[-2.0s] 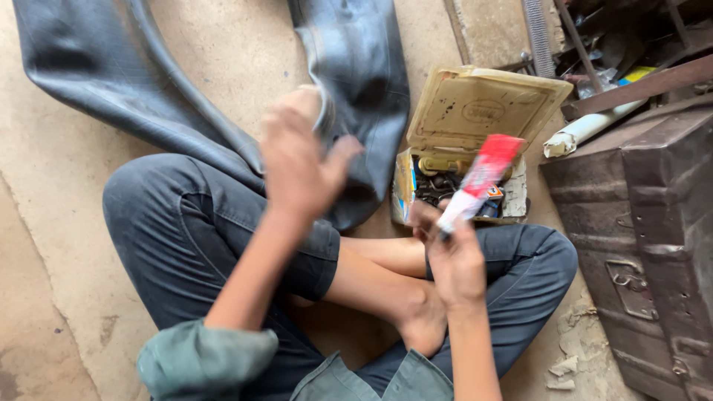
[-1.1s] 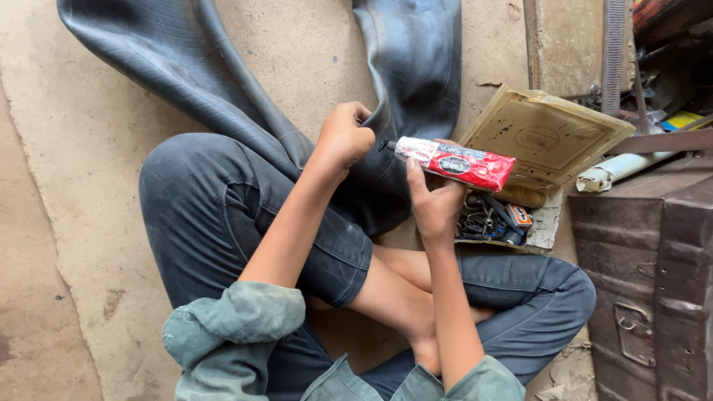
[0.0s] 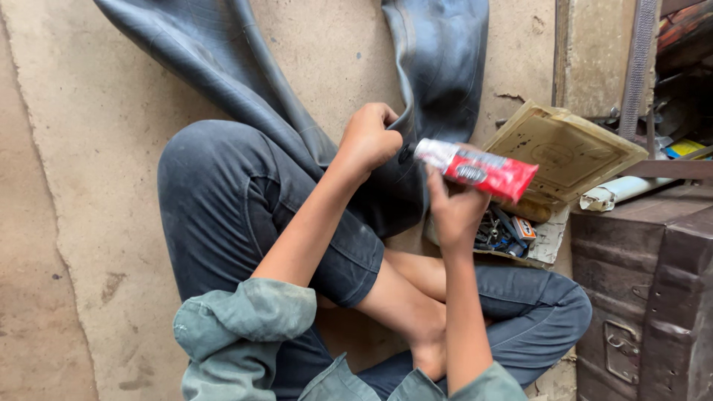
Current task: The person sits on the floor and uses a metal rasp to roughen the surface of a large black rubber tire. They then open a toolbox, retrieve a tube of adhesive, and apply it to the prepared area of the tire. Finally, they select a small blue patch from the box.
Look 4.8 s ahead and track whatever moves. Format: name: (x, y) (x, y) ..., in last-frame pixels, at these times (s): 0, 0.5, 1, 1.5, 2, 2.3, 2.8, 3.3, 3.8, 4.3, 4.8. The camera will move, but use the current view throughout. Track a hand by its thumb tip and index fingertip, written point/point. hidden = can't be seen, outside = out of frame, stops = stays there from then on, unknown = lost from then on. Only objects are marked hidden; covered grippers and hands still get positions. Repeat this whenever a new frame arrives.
red and white adhesive tube: (475, 169) (468, 176) (469, 176) (469, 167) (465, 180) (463, 183) (486, 175) (494, 171) (469, 178) (481, 172) (489, 174)
left hand: (389, 141)/(396, 131) (390, 142)/(397, 132) (389, 143)/(397, 133) (390, 144)/(397, 134) (389, 145)/(397, 136) (389, 144)/(396, 135) (391, 136)/(397, 115) (426, 160)/(424, 141) (443, 148)/(431, 148) (456, 149)/(438, 157) (458, 144)/(438, 160)
right hand: (425, 169)/(446, 151) (423, 174)/(443, 157) (421, 173)/(442, 156) (421, 171)/(442, 153) (420, 175)/(441, 156) (419, 175)/(437, 160) (448, 179)/(457, 159) (478, 166)/(469, 152) (468, 166)/(453, 157) (482, 169)/(464, 157) (485, 172)/(479, 157)

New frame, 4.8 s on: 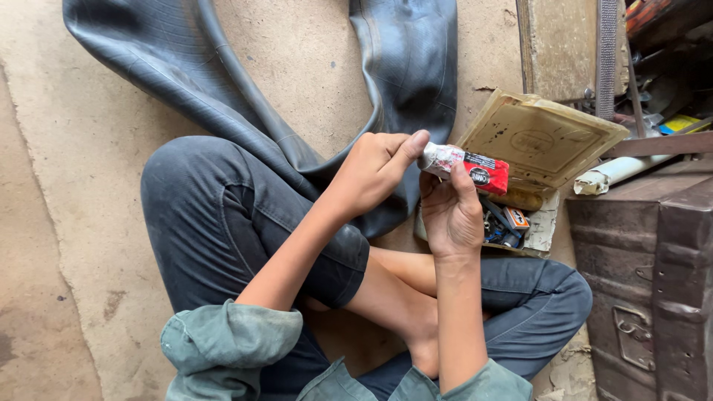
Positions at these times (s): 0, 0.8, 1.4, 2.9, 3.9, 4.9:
red and white adhesive tube: (465, 167) (457, 160) (437, 153) (446, 162) (474, 165) (494, 162)
left hand: (426, 141)/(412, 158) (385, 113)/(370, 138) (373, 115)/(373, 139) (375, 117)/(370, 142) (415, 152)/(415, 136) (420, 168)/(418, 155)
right hand: (460, 166)/(453, 152) (442, 158)/(439, 142) (405, 158)/(410, 151) (412, 160)/(419, 156) (477, 169)/(465, 152) (496, 172)/(474, 161)

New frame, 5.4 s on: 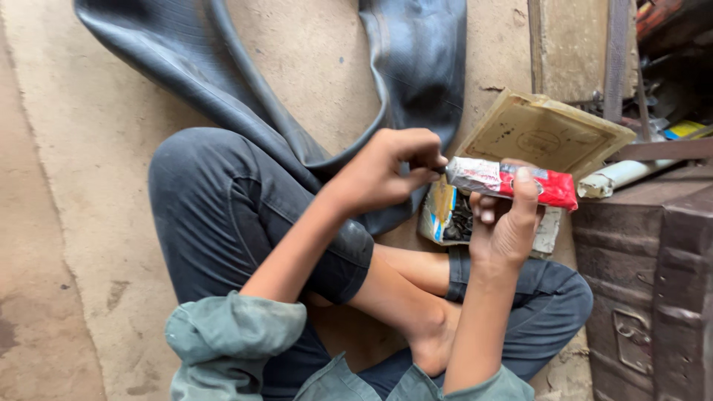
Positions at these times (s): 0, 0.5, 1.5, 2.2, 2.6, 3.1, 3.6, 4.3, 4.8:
red and white adhesive tube: (510, 182) (503, 186) (503, 186) (501, 184) (495, 186) (493, 176) (451, 163) stops
left hand: (433, 176)/(430, 163) (424, 171)/(428, 160) (440, 164)/(437, 159) (433, 155)/(425, 161) (437, 167)/(427, 168) (376, 82)/(365, 98) (388, 134)/(393, 136) stops
right hand: (524, 172)/(506, 167) (515, 173)/(506, 172) (510, 177)/(505, 169) (507, 175)/(503, 166) (505, 178)/(497, 170) (490, 170)/(489, 157) (443, 156)/(449, 143) (448, 152)/(451, 142) (448, 151)/(448, 145)

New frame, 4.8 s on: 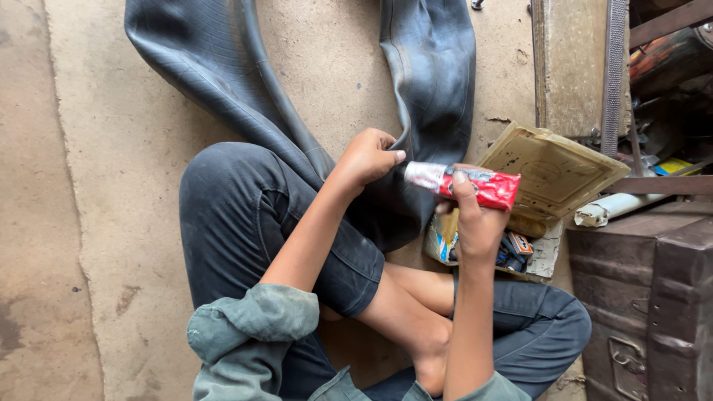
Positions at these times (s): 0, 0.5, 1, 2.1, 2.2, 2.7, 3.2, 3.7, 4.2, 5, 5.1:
left hand: (403, 156)/(402, 157) (402, 156)/(401, 158) (400, 157)/(396, 164) (396, 159)/(390, 165) (397, 159)/(390, 165) (398, 159)/(395, 164) (389, 163)/(404, 156) stops

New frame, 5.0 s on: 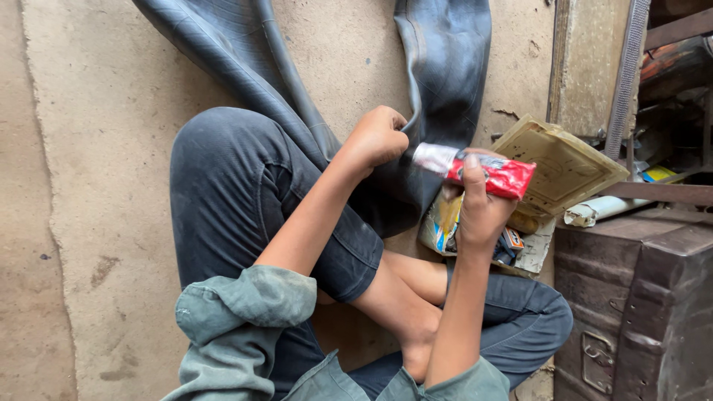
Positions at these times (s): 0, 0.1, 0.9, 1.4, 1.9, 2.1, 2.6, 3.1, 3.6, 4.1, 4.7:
red and white adhesive tube: (474, 169) (472, 166) (475, 165) (476, 167) (476, 173) (473, 172) (473, 176) (535, 200) (546, 253) (536, 243) (557, 218)
large black rubber inner tube: (447, 106) (445, 104) (442, 101) (445, 102) (446, 105) (443, 105) (445, 104) (443, 109) (443, 124) (445, 127) (442, 129)
left hand: (392, 146)/(407, 140) (392, 146)/(408, 139) (394, 146)/(407, 140) (393, 143)/(405, 139) (393, 147)/(403, 144) (391, 146)/(403, 143) (399, 144)/(408, 141) (413, 127)/(396, 136) (408, 127)/(388, 132) stops
right hand: (472, 157)/(469, 152) (469, 157)/(466, 153) (474, 158)/(472, 154) (473, 158)/(469, 154) (470, 165)/(470, 160) (468, 165)/(468, 160) (470, 164)/(469, 159) (577, 207)/(543, 205) (597, 259)/(548, 235) (578, 239)/(543, 231) (527, 236)/(528, 241)

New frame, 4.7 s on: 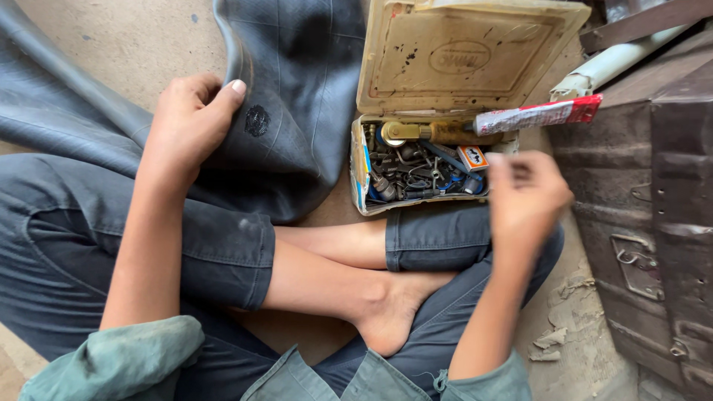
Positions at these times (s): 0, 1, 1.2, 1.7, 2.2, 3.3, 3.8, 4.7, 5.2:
large black rubber inner tube: (292, 69) (305, 76) stops
small round blue patch: hidden (488, 133) (434, 149) (410, 155) hidden (374, 168) hidden hidden hidden
small round patch with shiny black face: hidden hidden hidden hidden hidden (389, 173) (393, 179) (372, 177) (361, 183)
left hand: (238, 86)/(237, 101) (207, 61)/(208, 66) (286, 105)/(284, 119) (374, 175)/(342, 182) (364, 182)/(346, 177) (364, 177)/(348, 177) (387, 193)/(377, 163) (364, 178)/(371, 181) (350, 186)/(356, 189)
right hand: (490, 159)/(497, 165) (494, 139)/(494, 140) (447, 157)/(444, 159) (410, 163)/(411, 161) (406, 181)/(414, 170) (401, 176)/(400, 176) (404, 179)/(403, 181) (395, 157)/(385, 174) (372, 185)/(366, 165)

